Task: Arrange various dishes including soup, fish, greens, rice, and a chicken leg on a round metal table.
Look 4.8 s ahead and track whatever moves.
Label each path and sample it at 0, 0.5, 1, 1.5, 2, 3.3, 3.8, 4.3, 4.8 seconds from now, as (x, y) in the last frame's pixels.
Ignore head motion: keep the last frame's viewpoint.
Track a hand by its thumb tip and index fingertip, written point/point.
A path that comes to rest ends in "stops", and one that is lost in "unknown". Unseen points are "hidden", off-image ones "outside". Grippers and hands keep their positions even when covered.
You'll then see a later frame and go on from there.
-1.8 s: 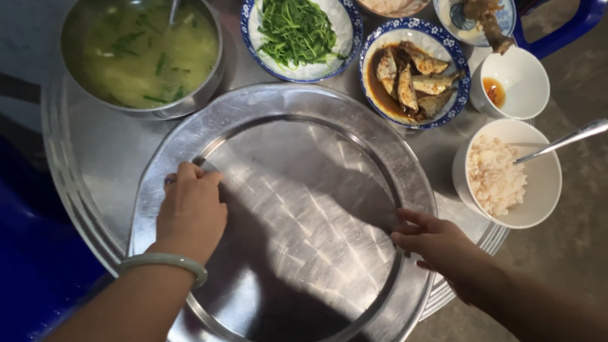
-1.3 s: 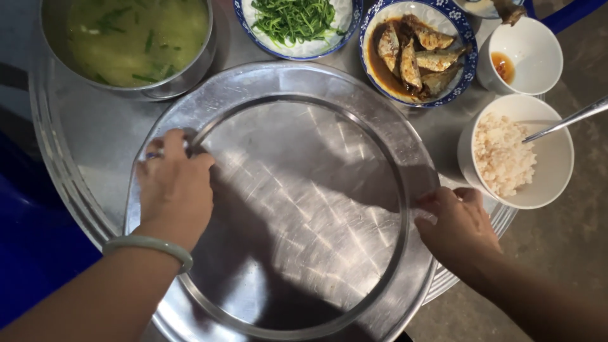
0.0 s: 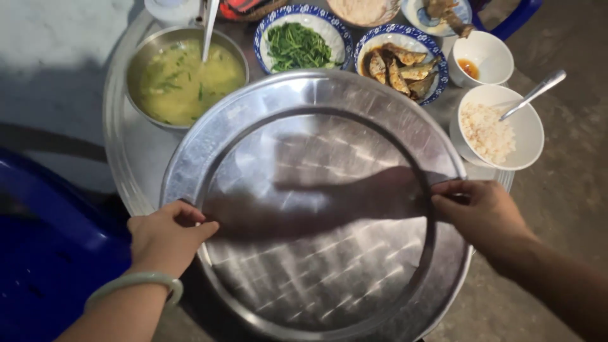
large round metal tray: (315, 217) (339, 223) (451, 279) outside outside outside outside hidden hidden
left hand: (215, 228)/(200, 225) (224, 218)/(204, 211) (270, 242)/(276, 235) (412, 296)/(382, 319) (482, 308)/(442, 332) outside outside unknown
right hand: (435, 201)/(433, 197) (493, 217)/(486, 210) outside unknown

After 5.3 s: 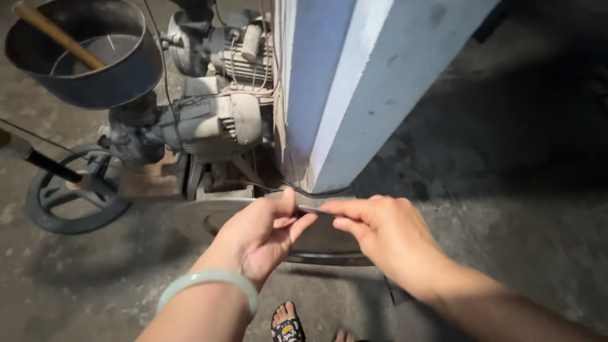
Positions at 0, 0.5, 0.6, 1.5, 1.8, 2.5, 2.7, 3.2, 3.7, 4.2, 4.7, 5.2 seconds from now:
large round metal tray: (306, 233) (305, 210) (310, 209) (335, 183) (339, 181) (328, 183) (324, 186) (310, 198) (309, 190) (309, 182) (314, 182) (306, 177)
left hand: (291, 195)/(295, 199) (291, 180)/(293, 180) (294, 178)/(295, 178) (314, 175)/(314, 173) (320, 172)/(320, 171) (311, 173)/(312, 172) (305, 175)/(307, 174) (296, 189)/(297, 185) (301, 164)/(305, 167) (303, 152)/(307, 156) (310, 144)/(317, 156) (310, 143)/(303, 161)
right hand: (336, 223)/(325, 204) (333, 193)/(323, 182) (336, 190)/(326, 179) (353, 171)/(341, 167) (355, 171)/(343, 166) (346, 173)/(334, 169) (342, 179)/(331, 173) (344, 194)/(332, 176) (342, 190)/(327, 170) (340, 183)/(324, 162) (341, 184)/(326, 163) (350, 194)/(332, 173)

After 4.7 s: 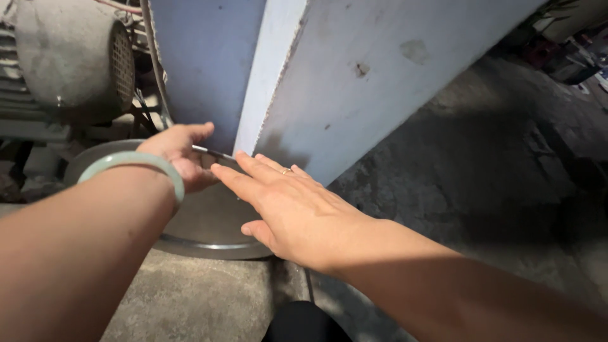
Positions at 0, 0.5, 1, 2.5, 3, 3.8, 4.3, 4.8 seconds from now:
large round metal tray: (204, 207) (173, 197) (173, 197) (173, 197) hidden hidden hidden hidden
left hand: (212, 126)/(228, 155) (197, 115)/(186, 158) outside/(110, 91) unknown
right hand: (251, 231)/(218, 168) (267, 265)/(224, 198) unknown

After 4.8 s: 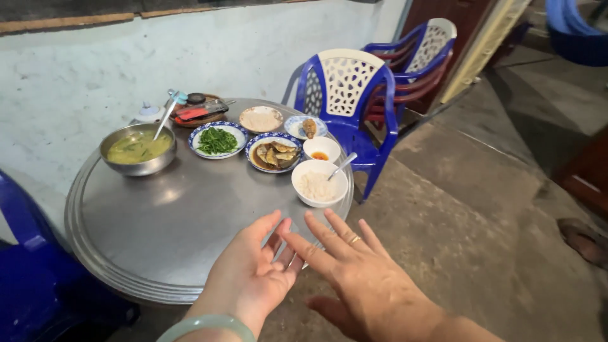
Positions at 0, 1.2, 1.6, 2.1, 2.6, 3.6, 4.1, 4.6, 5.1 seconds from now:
small white bowl of chili sauce: (321, 150) (321, 150) (321, 150) (321, 150) (321, 150) (321, 150) (330, 151) (329, 148) (326, 137)
left hand: (276, 216)/(274, 217) (260, 140)/(265, 146) (262, 130)/(266, 136) (284, 130)/(286, 134) (304, 131)/(304, 134) (313, 151)/(306, 152) (313, 158)/(308, 153) (313, 154)/(308, 149) (316, 147)/(309, 142)
right hand: (318, 307)/(290, 231) (280, 189)/(272, 140) (273, 165)/(269, 123) (299, 151)/(301, 118) (333, 139)/(333, 118) (343, 143)/(336, 128) (342, 145)/(340, 132) (336, 151)/(337, 137) (332, 143)/(335, 129)

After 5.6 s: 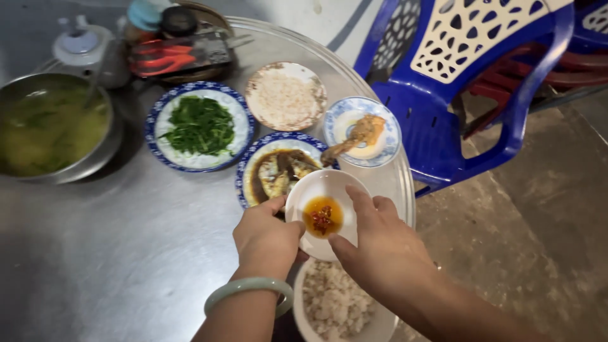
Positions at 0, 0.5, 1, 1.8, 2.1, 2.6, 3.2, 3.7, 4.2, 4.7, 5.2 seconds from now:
small white bowl of chili sauce: (327, 213) (238, 234) (177, 239) (163, 244) (160, 244) (165, 237) (176, 230) (185, 200) (192, 191) stops
left hand: (301, 226)/(288, 199) (212, 247)/(202, 220) (147, 260)/(142, 231) (130, 272)/(132, 237) (135, 271)/(136, 238) (139, 264)/(139, 233) (143, 247)/(140, 240) (133, 220)/(154, 215) (137, 208)/(157, 200) (158, 217)/(178, 221) (201, 244)/(219, 247)
right hand: (335, 241)/(356, 183) (232, 268)/(265, 195) (162, 283)/(200, 204) (160, 289)/(189, 213) (151, 292)/(185, 216) (154, 288)/(192, 212) (166, 280)/(216, 254) (164, 251)/(185, 241) (168, 246)/(211, 221) (184, 268)/(225, 239) (240, 302)/(259, 261)

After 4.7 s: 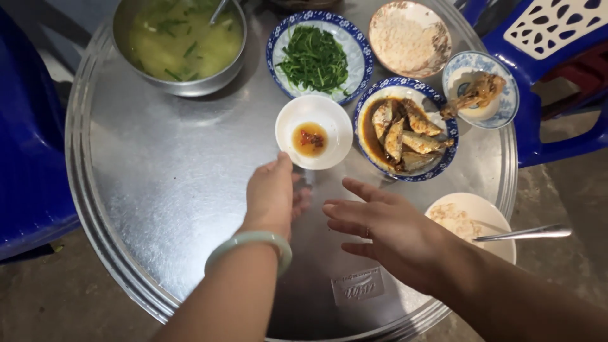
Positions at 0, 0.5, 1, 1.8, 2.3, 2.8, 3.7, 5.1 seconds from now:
white rice bowl with spoon: (468, 233) (468, 233) (468, 233) (468, 233) (468, 233) (468, 233) (466, 249) (444, 256)
left hand: (283, 155)/(290, 163) (343, 185)/(344, 193) (412, 207)/(396, 208) (418, 208)/(400, 198) (413, 213)/(399, 202) (414, 222)/(392, 205) (427, 209)/(405, 190) (402, 249)/(404, 222)
right hand: (337, 205)/(344, 187) (402, 243)/(391, 211) (465, 260)/(446, 226) (499, 267)/(472, 228) (497, 272)/(472, 232) (488, 283)/(465, 235) (512, 275)/(479, 224) (504, 290)/(480, 244)

